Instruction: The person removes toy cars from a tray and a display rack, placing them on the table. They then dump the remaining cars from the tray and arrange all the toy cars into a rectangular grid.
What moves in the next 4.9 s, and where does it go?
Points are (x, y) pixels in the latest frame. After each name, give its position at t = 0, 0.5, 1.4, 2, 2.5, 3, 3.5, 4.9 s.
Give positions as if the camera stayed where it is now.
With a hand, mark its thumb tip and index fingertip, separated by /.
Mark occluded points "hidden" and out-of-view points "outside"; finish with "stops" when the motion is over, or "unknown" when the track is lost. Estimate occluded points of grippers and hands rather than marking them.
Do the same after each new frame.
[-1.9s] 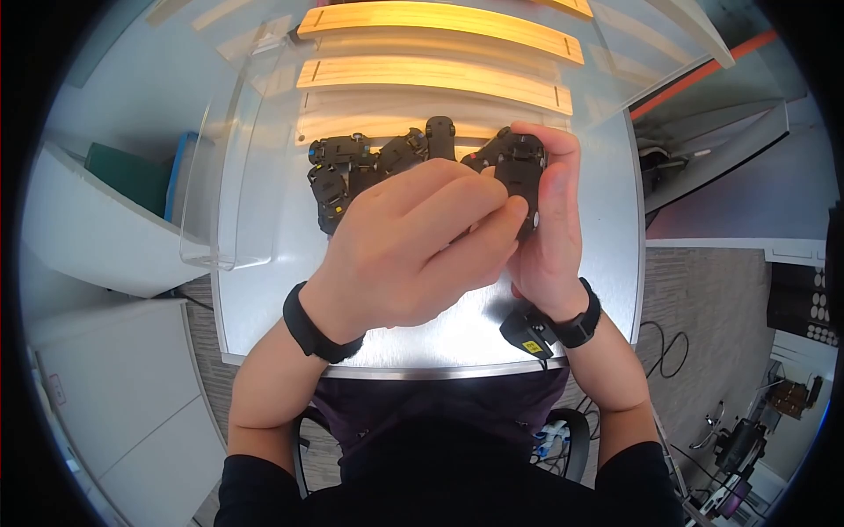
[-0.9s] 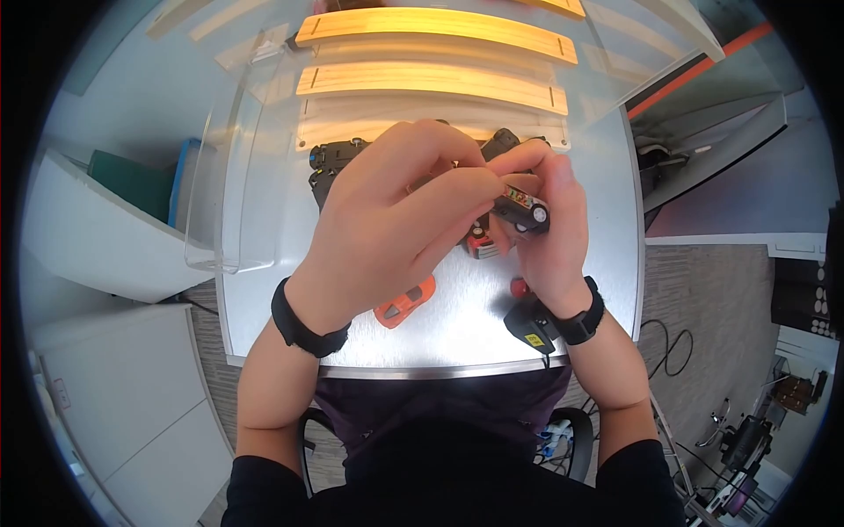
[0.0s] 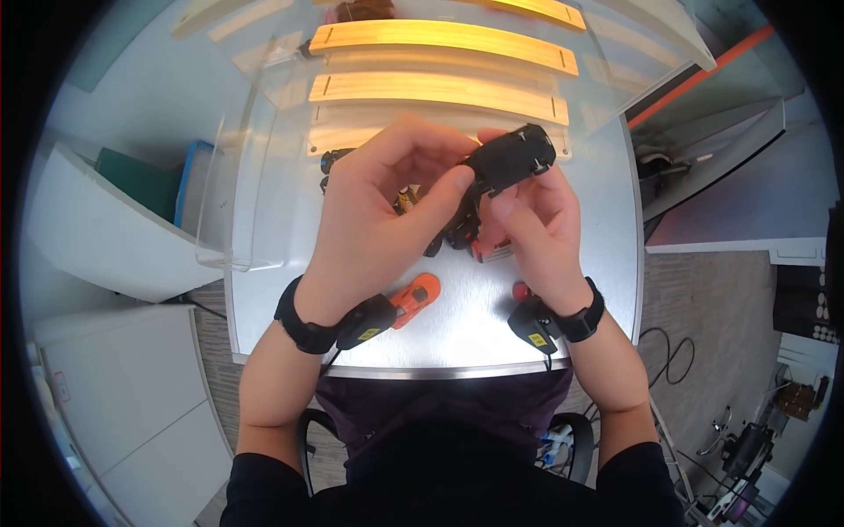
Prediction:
multicolored graffiti toy car: (509, 158) (504, 148) (507, 157) (512, 156) (491, 193) (414, 141) (540, 12) (577, 16)
left hand: (464, 178)/(467, 149) (459, 179)/(459, 142) (465, 186)/(467, 157) (466, 197)/(480, 165) (473, 209)/(514, 167) (411, 141)/(431, 118) (529, 25)/(519, 9) (555, 210)/(563, 195)
right hand: (488, 200)/(483, 130) (486, 181)/(500, 144) (487, 183)/(501, 130) (481, 186)/(492, 108) (486, 198)/(500, 113) (529, 148)/(517, 128) (609, 122)/(606, 126) (612, 113)/(603, 119)

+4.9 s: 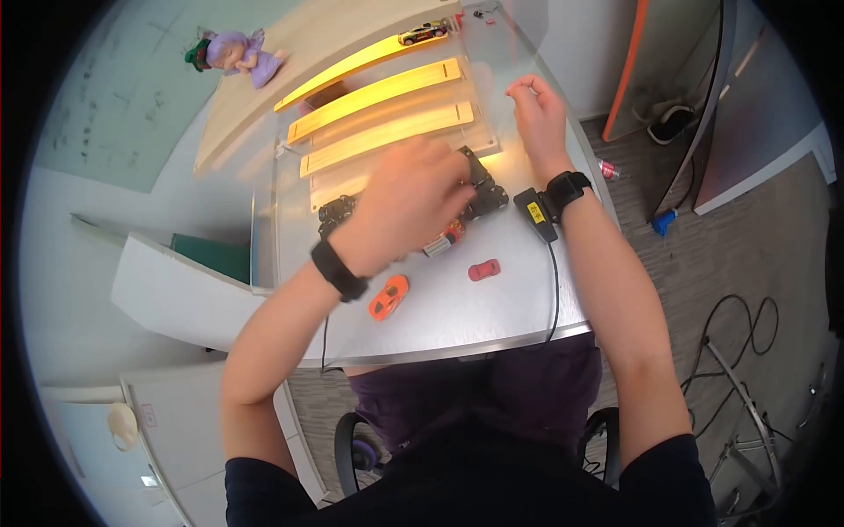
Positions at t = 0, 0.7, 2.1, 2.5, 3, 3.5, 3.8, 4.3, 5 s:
yellow patterned toy car: (464, 184) hidden (387, 49) stops
blue-green patterned toy car: (475, 167) (475, 167) (475, 167) (475, 167) (467, 231) (459, 292) (374, 120) (358, 96) (338, 68)
left hand: (458, 191)/(456, 177) (429, 307)/(456, 299) (378, 52)/(363, 49) (452, 159)/(466, 143) (455, 246)/(486, 215) (447, 311)/(458, 287) (369, 137)/(370, 110) (336, 67)/(321, 72) (406, 220)/(430, 198)

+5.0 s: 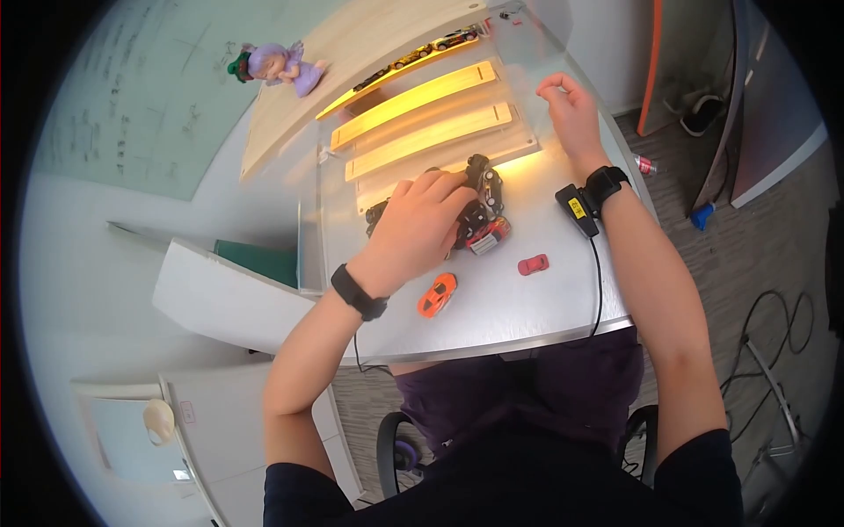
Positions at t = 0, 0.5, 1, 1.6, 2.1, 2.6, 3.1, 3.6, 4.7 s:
silver and red patterned toy car: (470, 208) (494, 273) (501, 286) hidden hidden hidden hidden hidden (335, 101)
red patterned toy car: (489, 236) (489, 236) (489, 236) (489, 236) (489, 236) (489, 217) (438, 83) (478, 68) (471, 70)
left hand: (451, 220)/(473, 198) (475, 275)/(483, 257) (477, 298)/(490, 278) (327, 88)/(320, 71) (352, 108)/(350, 93) (479, 236)/(485, 209) (432, 94)/(432, 74) (472, 75)/(474, 56) (479, 276)/(503, 251)

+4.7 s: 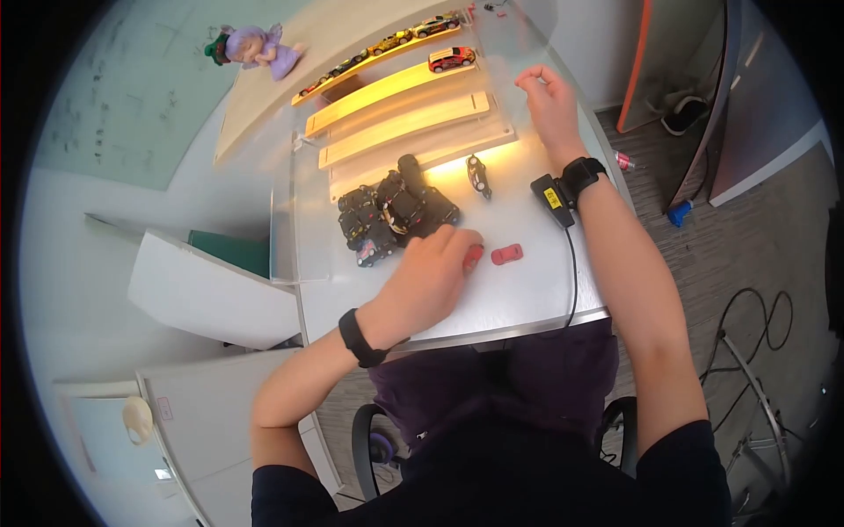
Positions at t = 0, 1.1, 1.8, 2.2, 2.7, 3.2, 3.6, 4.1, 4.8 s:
white patterned toy car: (479, 177) (493, 166) (492, 202) (510, 208) (399, 78) (405, 72) stops
light blue patterned toy car: (443, 209) (443, 209) (443, 209) (443, 209) (443, 209) (443, 209) (443, 209) (444, 212) (471, 221)
left hand: (452, 266)/(476, 240) (491, 173)/(471, 165) (498, 224)/(498, 205) (496, 233)/(495, 221) (396, 89)/(392, 71) (400, 81)/(401, 64) (400, 81)/(404, 62) (441, 215)/(446, 196) (466, 235)/(467, 214)

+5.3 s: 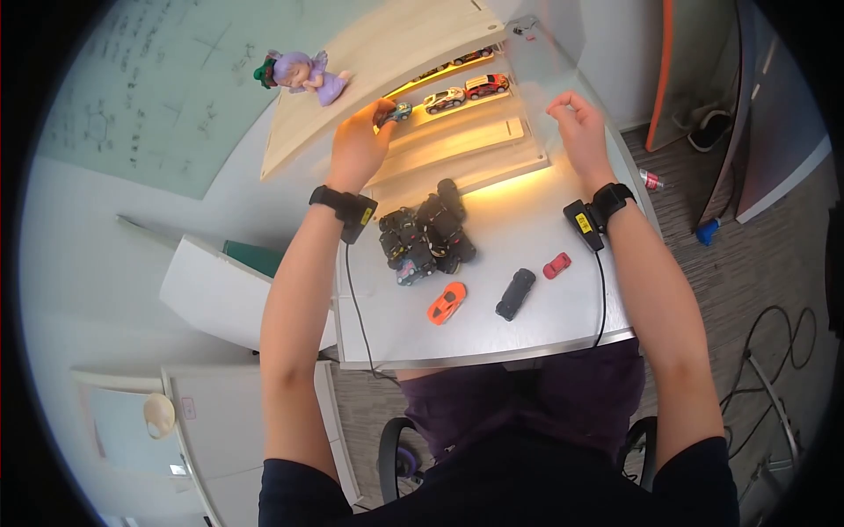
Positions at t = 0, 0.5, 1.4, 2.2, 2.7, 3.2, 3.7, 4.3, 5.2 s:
glossy black toy sports car: (451, 199) (451, 199) (508, 207) (527, 212) (526, 236) stops
red toy sports car: hidden hidden hidden hidden hidden (498, 199) (505, 205) (380, 142) (506, 214)
left hand: (393, 123)/(390, 108) (406, 119)/(403, 103) (503, 220)/(505, 199) (519, 232)/(522, 204) (437, 214)/(451, 198) (494, 212)/(489, 199) (492, 214)/(513, 199) (386, 154)/(381, 137) (437, 213)/(430, 198)

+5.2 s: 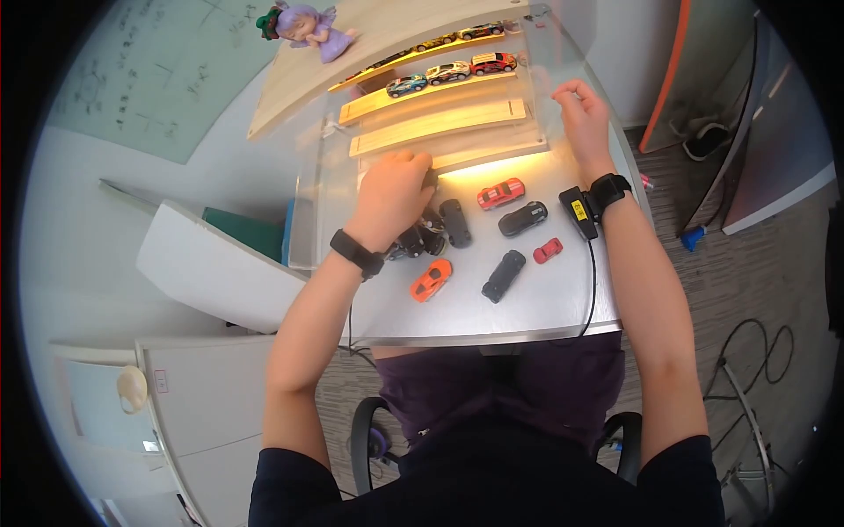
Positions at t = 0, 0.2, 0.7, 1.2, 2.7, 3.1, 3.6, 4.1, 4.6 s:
small dark toy car: (427, 178) (387, 158) (362, 157) (374, 144) (378, 142) (373, 143) (393, 177) (415, 175) (426, 135)
left hand: (428, 187)/(422, 170) (393, 165)/(396, 145) (374, 162)/(360, 154) (378, 152)/(377, 132) (386, 155)/(380, 139) (386, 152)/(379, 137) (395, 154)/(415, 158) (432, 183)/(442, 165) (449, 145)/(442, 118)
right hand: (556, 90)/(552, 95) (547, 96)/(550, 104) (518, 105)/(541, 97) (519, 105)/(539, 99) (520, 103)/(541, 99) (520, 104)/(541, 99) (520, 105)/(541, 100) (525, 99)/(548, 109) (464, 167)/(478, 145)

